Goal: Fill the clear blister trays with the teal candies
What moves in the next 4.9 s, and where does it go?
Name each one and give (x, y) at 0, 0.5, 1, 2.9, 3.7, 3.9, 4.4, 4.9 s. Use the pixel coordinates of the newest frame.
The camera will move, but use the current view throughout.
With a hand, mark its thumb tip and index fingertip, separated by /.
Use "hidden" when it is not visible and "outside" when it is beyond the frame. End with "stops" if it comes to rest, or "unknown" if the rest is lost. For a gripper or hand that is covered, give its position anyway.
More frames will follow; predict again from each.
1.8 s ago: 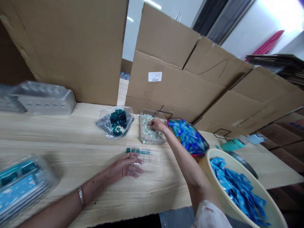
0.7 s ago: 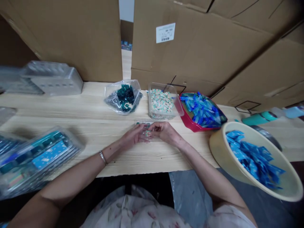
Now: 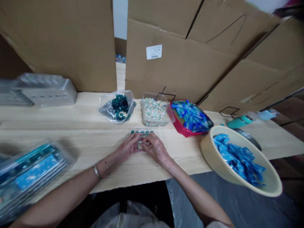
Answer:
right hand: (143, 143)/(143, 143) (147, 115)/(148, 115) (150, 112)/(150, 112) (228, 142)/(228, 145) (175, 129)/(172, 128) (188, 120)/(189, 119) (177, 113)/(179, 114) (176, 135)/(171, 131)

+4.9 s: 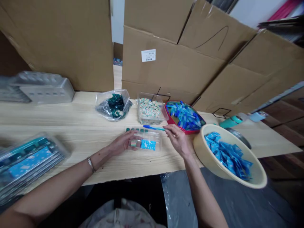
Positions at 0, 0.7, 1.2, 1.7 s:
clear plastic packaging tray: (144, 143) (109, 146) (24, 153) (15, 159)
small white and green packet: (133, 144) (94, 152) (19, 163) (6, 171)
blue patterned sachet: (148, 145) (113, 153) (34, 153) (31, 158)
blue plastic stick: (154, 128) (100, 136) (3, 146) (1, 156)
left hand: (135, 132)/(140, 132) (73, 146)/(76, 132) outside outside
right hand: (167, 130)/(164, 127) (122, 137)/(122, 127) (39, 134)/(42, 126) (36, 139)/(33, 148)

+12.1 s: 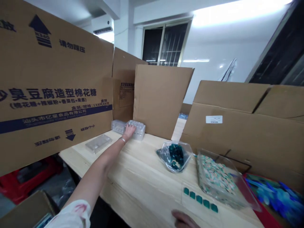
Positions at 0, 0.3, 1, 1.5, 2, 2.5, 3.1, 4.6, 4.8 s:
stack of empty clear blister trays: (135, 125) (141, 134) (144, 206) outside outside outside (118, 221) (98, 205) (99, 205)
left hand: (135, 129)/(137, 129) (138, 140)/(140, 139) (134, 213)/(138, 183) outside/(129, 187) outside/(133, 200) outside/(123, 192) (126, 217)/(126, 193) (106, 199)/(105, 180) (107, 199)/(103, 180)

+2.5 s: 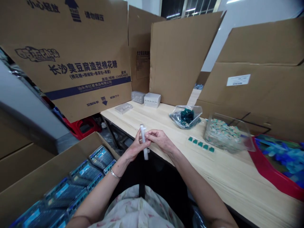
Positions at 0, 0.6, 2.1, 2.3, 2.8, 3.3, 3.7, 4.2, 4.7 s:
stack of empty clear blister trays: (144, 141) (141, 136) (129, 131) (130, 132) (130, 132) (131, 132) (130, 131) (116, 136) (127, 134)
left hand: (149, 142)/(143, 128) (145, 135)/(145, 129) (133, 129)/(131, 124) (133, 130)/(130, 124) (134, 131)/(129, 124) (135, 131)/(132, 124) (133, 129)/(134, 126) (116, 133)/(118, 131) (132, 132)/(129, 125)
right hand: (145, 136)/(145, 137) (143, 130)/(143, 132) (127, 124)/(128, 126) (128, 125)/(129, 127) (129, 124)/(129, 127) (131, 125)/(131, 127) (133, 123)/(133, 125) (133, 124)/(132, 126) (126, 127)/(128, 128)

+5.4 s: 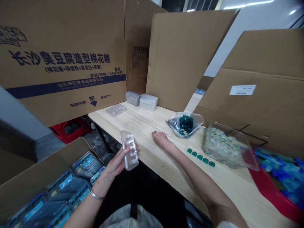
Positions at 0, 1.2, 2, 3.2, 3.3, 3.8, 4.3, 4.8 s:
stack of empty clear blister trays: (129, 150) (135, 152) (136, 152) (116, 154) (121, 155) (133, 158) (135, 157) (137, 158)
left hand: (131, 146)/(133, 142) (141, 151)/(138, 137) (141, 151)/(137, 137) (117, 151)/(119, 143) (121, 153)/(123, 143) (136, 156)/(132, 140) (138, 156)/(135, 140) (138, 155)/(139, 143)
right hand: (156, 137)/(154, 138) (138, 144)/(138, 146) (137, 143)/(138, 145) (141, 148)/(139, 150) (137, 145)/(137, 147) (133, 149)/(133, 151) (137, 149)/(136, 150) (138, 148)/(138, 150)

